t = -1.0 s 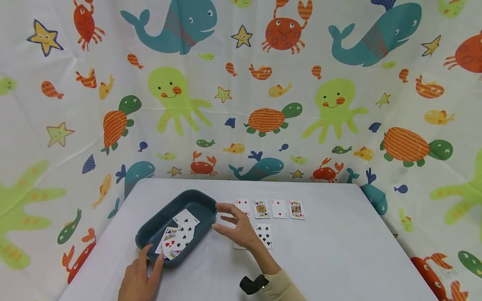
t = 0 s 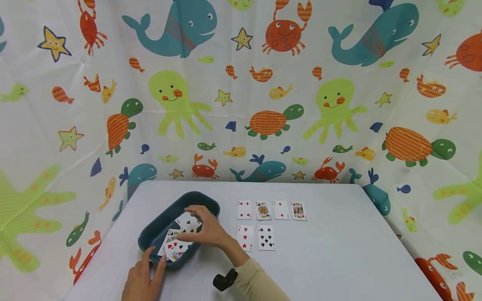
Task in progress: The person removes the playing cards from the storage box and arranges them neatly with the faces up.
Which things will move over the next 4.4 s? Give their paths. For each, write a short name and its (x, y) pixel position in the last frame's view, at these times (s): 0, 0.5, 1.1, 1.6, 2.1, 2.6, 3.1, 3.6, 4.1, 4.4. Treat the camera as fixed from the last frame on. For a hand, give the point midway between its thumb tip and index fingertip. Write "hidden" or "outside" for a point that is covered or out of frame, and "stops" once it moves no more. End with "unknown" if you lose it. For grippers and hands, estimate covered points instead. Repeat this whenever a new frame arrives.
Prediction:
five of spades card: (186, 232) (183, 237) (182, 238) (180, 239) (180, 239) (179, 240) (180, 232) (183, 226) (191, 230) (213, 229)
right hand: (176, 224) (169, 237) (171, 242) (172, 246) (174, 245) (172, 243) (171, 233) (175, 226) (185, 230) (207, 226)

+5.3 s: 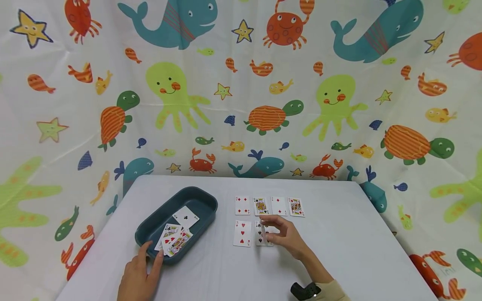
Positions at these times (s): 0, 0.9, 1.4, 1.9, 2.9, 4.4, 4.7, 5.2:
five of spades card: (263, 232) (282, 234) stops
king of hearts card: (178, 242) (178, 242) (178, 242) (178, 242) (178, 242) (178, 242) (172, 253) (169, 254)
right hand: (260, 228) (275, 236) (274, 238) (272, 236) (242, 222) (157, 237) (156, 235) (153, 234)

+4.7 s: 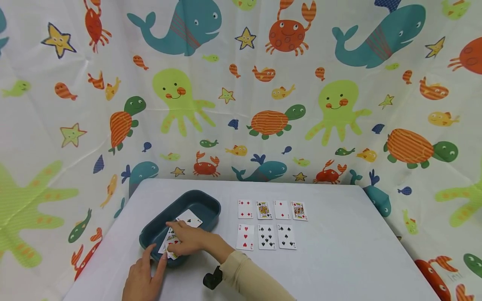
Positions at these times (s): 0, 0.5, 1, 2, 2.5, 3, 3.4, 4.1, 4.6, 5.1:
king of hearts card: (176, 252) (174, 253) (172, 240) (171, 238) (175, 233) (183, 228) (199, 230) (248, 238) (285, 239) (309, 242)
right hand: (160, 237) (158, 236) (163, 242) (163, 243) (164, 237) (170, 232) (187, 234) (236, 240) (275, 241) (301, 247)

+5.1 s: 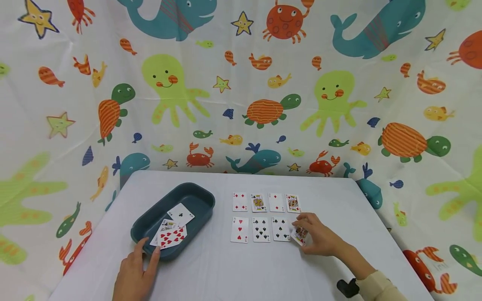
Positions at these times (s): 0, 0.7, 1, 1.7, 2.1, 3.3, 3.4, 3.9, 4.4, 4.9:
right hand: (293, 238) (294, 238) (295, 235) (288, 230) (262, 224) (186, 226) (182, 226) (162, 233) (159, 238) (155, 242)

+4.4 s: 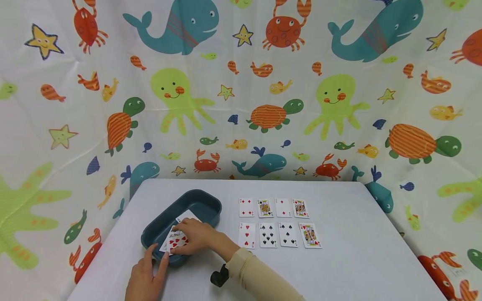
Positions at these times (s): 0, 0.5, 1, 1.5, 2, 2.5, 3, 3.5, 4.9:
ten of hearts card: (178, 242) (174, 243) (172, 242) (170, 243) (173, 242) (175, 238) (179, 234) (187, 238) (246, 272)
right hand: (167, 242) (163, 246) (161, 244) (163, 243) (165, 242) (166, 240) (169, 239) (177, 242) (239, 279)

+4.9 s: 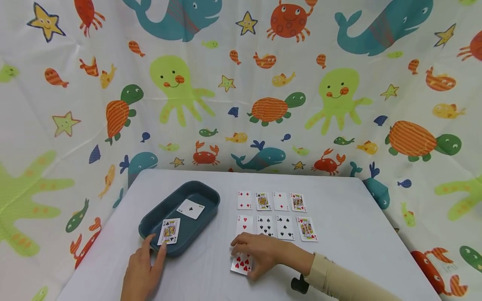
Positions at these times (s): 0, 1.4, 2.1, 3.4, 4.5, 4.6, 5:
ten of hearts card: (242, 263) (244, 250) stops
right hand: (234, 269) (238, 247) (222, 233) (176, 218) (163, 227) (162, 229) (159, 234)

